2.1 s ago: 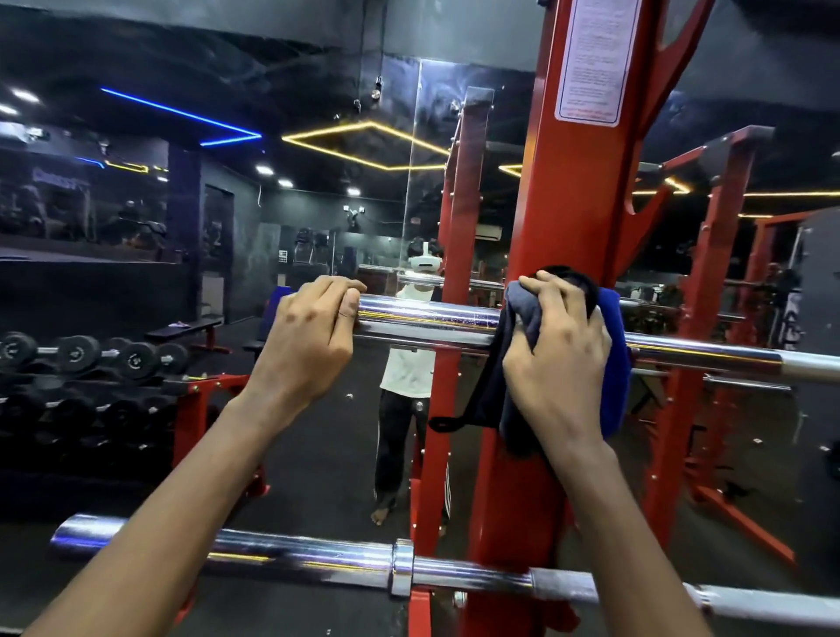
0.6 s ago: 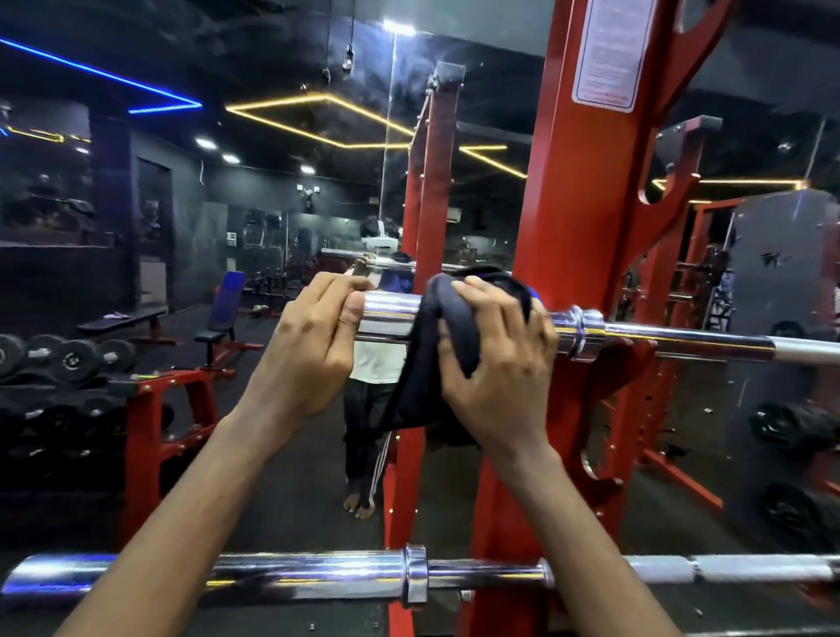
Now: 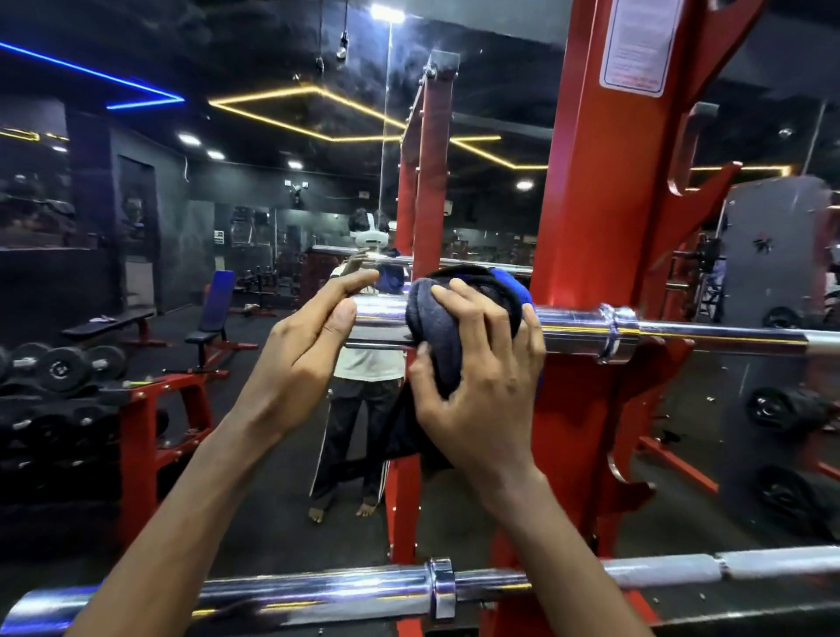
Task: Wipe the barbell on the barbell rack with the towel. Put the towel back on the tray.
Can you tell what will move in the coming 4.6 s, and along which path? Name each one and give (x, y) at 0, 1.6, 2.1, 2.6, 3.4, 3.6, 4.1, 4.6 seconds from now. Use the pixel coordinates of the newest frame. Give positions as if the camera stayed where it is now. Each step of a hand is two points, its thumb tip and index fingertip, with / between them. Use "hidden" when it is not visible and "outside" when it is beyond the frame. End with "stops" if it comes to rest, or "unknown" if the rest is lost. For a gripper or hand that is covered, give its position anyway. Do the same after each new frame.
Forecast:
dark grey and blue towel: (446, 355) hidden hidden (439, 381) (476, 370) (527, 378) (654, 469) hidden
left hand: (350, 302)/(378, 273) (356, 307)/(373, 265) (359, 309)/(380, 287) (363, 310)/(376, 288) (364, 313)/(386, 290) (365, 331)/(401, 298) (563, 439)/(594, 424) outside

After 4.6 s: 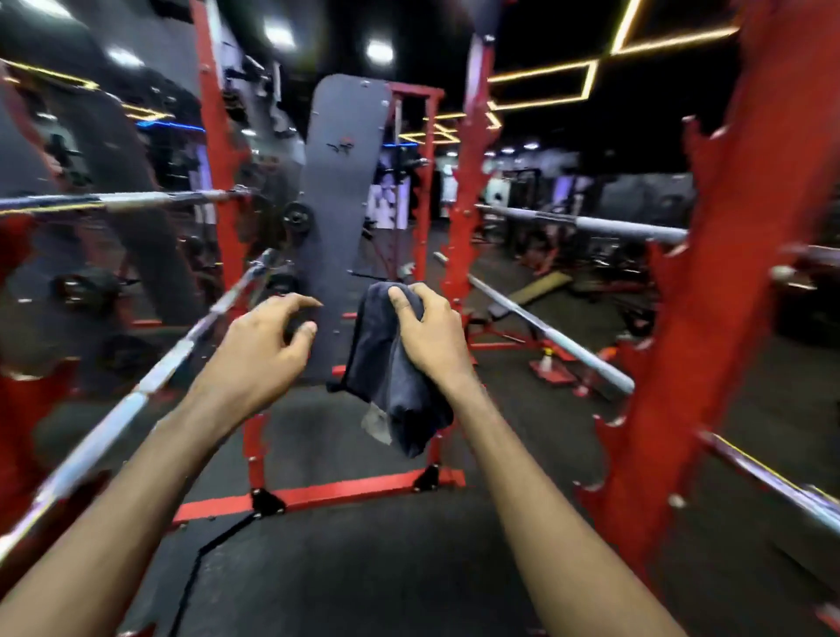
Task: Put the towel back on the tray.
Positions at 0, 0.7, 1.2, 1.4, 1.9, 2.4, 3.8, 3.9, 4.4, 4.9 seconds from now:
dark grey and blue towel: (396, 368) outside outside hidden hidden hidden outside outside outside outside
left hand: (319, 330)/(330, 312) (724, 401)/(744, 380) outside outside unknown
right hand: (405, 292)/(406, 310) outside outside unknown

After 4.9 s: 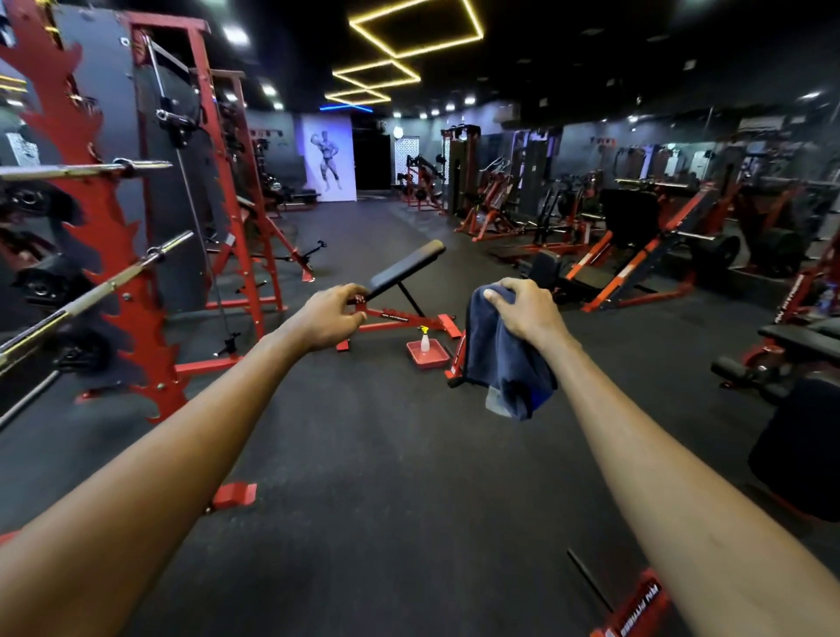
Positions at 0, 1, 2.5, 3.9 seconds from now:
dark grey and blue towel: (505, 352) (472, 265) (446, 219) (433, 311)
left hand: (359, 318)/(363, 294) (412, 251)/(413, 241) (408, 212)/(408, 207) (419, 303)/(419, 305)
right hand: (485, 291)/(488, 297) (463, 236)/(464, 238) (442, 203)/(442, 203) (433, 308)/(432, 308)

